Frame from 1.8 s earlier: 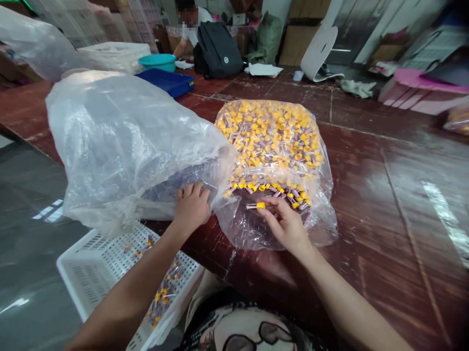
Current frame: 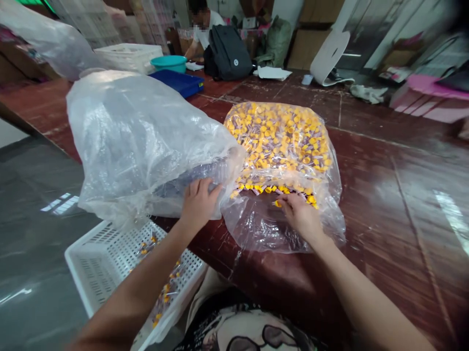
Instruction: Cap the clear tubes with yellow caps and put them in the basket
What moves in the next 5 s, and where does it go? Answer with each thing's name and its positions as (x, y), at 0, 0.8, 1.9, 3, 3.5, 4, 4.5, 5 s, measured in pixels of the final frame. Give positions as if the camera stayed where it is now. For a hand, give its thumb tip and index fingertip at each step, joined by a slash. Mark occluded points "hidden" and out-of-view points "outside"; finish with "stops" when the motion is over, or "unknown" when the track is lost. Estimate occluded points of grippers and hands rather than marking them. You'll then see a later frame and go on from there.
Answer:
yellow cap with purple stem: (277, 203) (251, 215) hidden hidden hidden hidden hidden hidden
yellow cap with purple stem: hidden hidden hidden (262, 215) (195, 256) hidden hidden hidden
clear tube: hidden hidden hidden (254, 220) (187, 265) hidden hidden hidden
yellow cap with purple stem: hidden hidden hidden hidden hidden (284, 195) (266, 217) (185, 250)
clear tube: hidden hidden hidden hidden hidden hidden (257, 222) (179, 259)
left hand: (213, 199)/(220, 191) (249, 224)/(249, 215) (204, 204)/(216, 194) (258, 226)/(261, 212) (196, 260)/(194, 246) (181, 256)/(166, 245) (263, 226)/(265, 216) (190, 257)/(184, 246)
right hand: (282, 201)/(279, 200) (264, 232)/(252, 208) (254, 187)/(260, 185) (276, 227)/(263, 207) (282, 202)/(276, 192) (290, 192)/(290, 192) (275, 225)/(268, 213) (299, 204)/(300, 195)

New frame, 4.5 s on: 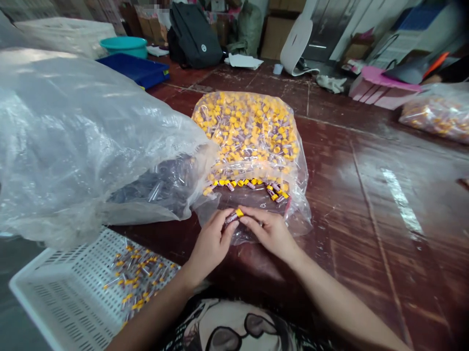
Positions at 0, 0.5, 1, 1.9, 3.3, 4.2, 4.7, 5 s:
yellow cap with purple stem: (237, 214) (158, 259) hidden hidden hidden hidden hidden hidden
clear tube: (228, 220) (151, 270) hidden hidden hidden hidden hidden hidden
yellow cap with purple stem: hidden hidden (253, 200) (217, 221) hidden hidden hidden hidden
yellow cap with purple stem: hidden hidden hidden hidden hidden hidden (247, 193) (232, 206)
left hand: (234, 223)/(237, 212) (163, 266)/(156, 255) (180, 202)/(188, 192) (217, 229)/(220, 217) (217, 218)/(218, 207) (148, 270)/(139, 261) (187, 175)/(192, 175) (223, 219)/(221, 203)
right hand: (245, 221)/(239, 209) (271, 196)/(272, 186) (259, 204)/(258, 197) (226, 235)/(215, 216) (242, 206)/(242, 205) (253, 187)/(257, 183) (252, 201)/(254, 194) (241, 213)/(234, 201)

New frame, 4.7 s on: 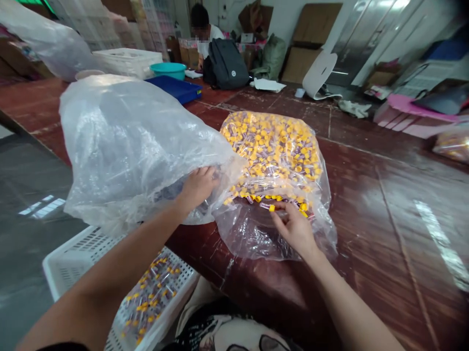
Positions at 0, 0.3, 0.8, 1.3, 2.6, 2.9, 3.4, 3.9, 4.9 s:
yellow cap with purple stem: (269, 207) (257, 217) (210, 250) hidden hidden hidden hidden hidden hidden
clear tube: hidden (241, 220) (204, 259) hidden hidden hidden hidden hidden hidden
left hand: (215, 183)/(218, 183) (247, 228)/(246, 213) (210, 258)/(206, 237) (174, 265)/(169, 257) (241, 243)/(246, 231) (174, 272)/(168, 267) (187, 237)/(189, 227) (215, 187)/(218, 191) (256, 238)/(258, 231)
right hand: (273, 215)/(275, 208) (265, 225)/(260, 212) (253, 228)/(240, 214) (264, 200)/(263, 199) (261, 246)/(248, 226) (274, 201)/(275, 196) (274, 203)/(266, 194) unknown

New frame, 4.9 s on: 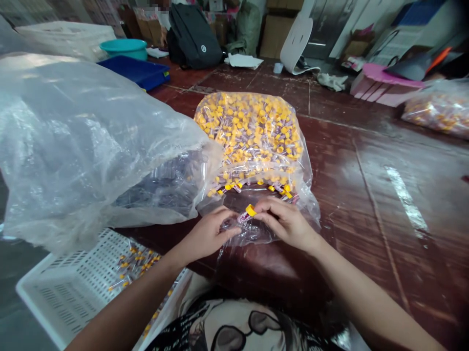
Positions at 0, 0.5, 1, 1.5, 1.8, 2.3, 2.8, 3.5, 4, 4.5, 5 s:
yellow cap with purple stem: (248, 213) (248, 211) (234, 217) (147, 260) hidden hidden hidden hidden hidden hidden hidden
yellow cap with purple stem: hidden hidden hidden hidden hidden hidden hidden hidden (254, 196) (242, 198) (227, 222)
clear tube: hidden hidden hidden hidden hidden hidden hidden hidden hidden (209, 209) (221, 230)
left hand: (239, 229)/(241, 221) (254, 235)/(252, 232) (254, 224)/(250, 223) (166, 260)/(161, 243) unknown
right hand: (258, 217)/(252, 216) (260, 213)/(254, 213) (233, 249)/(230, 212) (243, 231)/(243, 203) (293, 255)/(281, 246) (354, 239)/(352, 219) (287, 190)/(286, 187) (263, 195)/(261, 193) (259, 195)/(252, 192) (253, 203)/(247, 194) (238, 237)/(223, 218)

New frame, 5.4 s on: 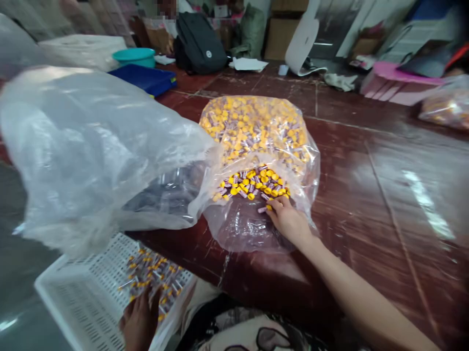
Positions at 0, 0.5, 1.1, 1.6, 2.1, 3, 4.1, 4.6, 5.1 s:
yellow cap with purple stem: (266, 209) (258, 211) (243, 210) (207, 243) hidden hidden hidden hidden hidden
clear tube: hidden hidden (227, 219) (201, 250) hidden hidden hidden hidden hidden
yellow cap with purple stem: hidden hidden hidden hidden hidden hidden (239, 204) (236, 208) (233, 218)
clear tube: hidden hidden hidden hidden hidden hidden hidden (216, 216) (226, 225)
left hand: (155, 292)/(153, 278) (175, 196)/(179, 196) (231, 228)/(233, 215) (200, 257)/(202, 239) (162, 232)/(167, 216) (225, 233)/(227, 222) (194, 198)/(199, 195) (215, 221)/(215, 211) (232, 229)/(231, 216)
right hand: (269, 209)/(268, 202) (263, 214)/(263, 203) (251, 216)/(244, 204) (230, 237)/(214, 224) (257, 198)/(247, 193) (238, 238)/(225, 217) (241, 209)/(239, 200) (245, 214)/(240, 200) (247, 228)/(232, 210)

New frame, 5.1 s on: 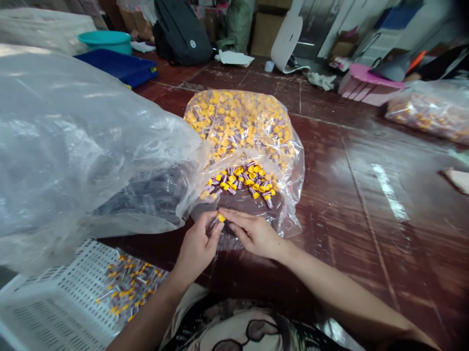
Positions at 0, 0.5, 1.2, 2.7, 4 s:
yellow cap with purple stem: (221, 217) (220, 221) (237, 216) hidden hidden
clear tube: (214, 225) (212, 229) (227, 217) hidden hidden
yellow cap with purple stem: hidden (255, 191) (243, 189) hidden hidden
yellow cap with purple stem: hidden hidden hidden (263, 199) (246, 201)
left hand: (221, 229)/(219, 216) (220, 227)/(219, 218) (238, 221)/(235, 225) (130, 315)/(124, 308) (239, 211)/(236, 206)
right hand: (235, 226)/(220, 209) (256, 195)/(254, 190) (243, 196)/(243, 192) (267, 201)/(261, 197) (251, 208)/(244, 196)

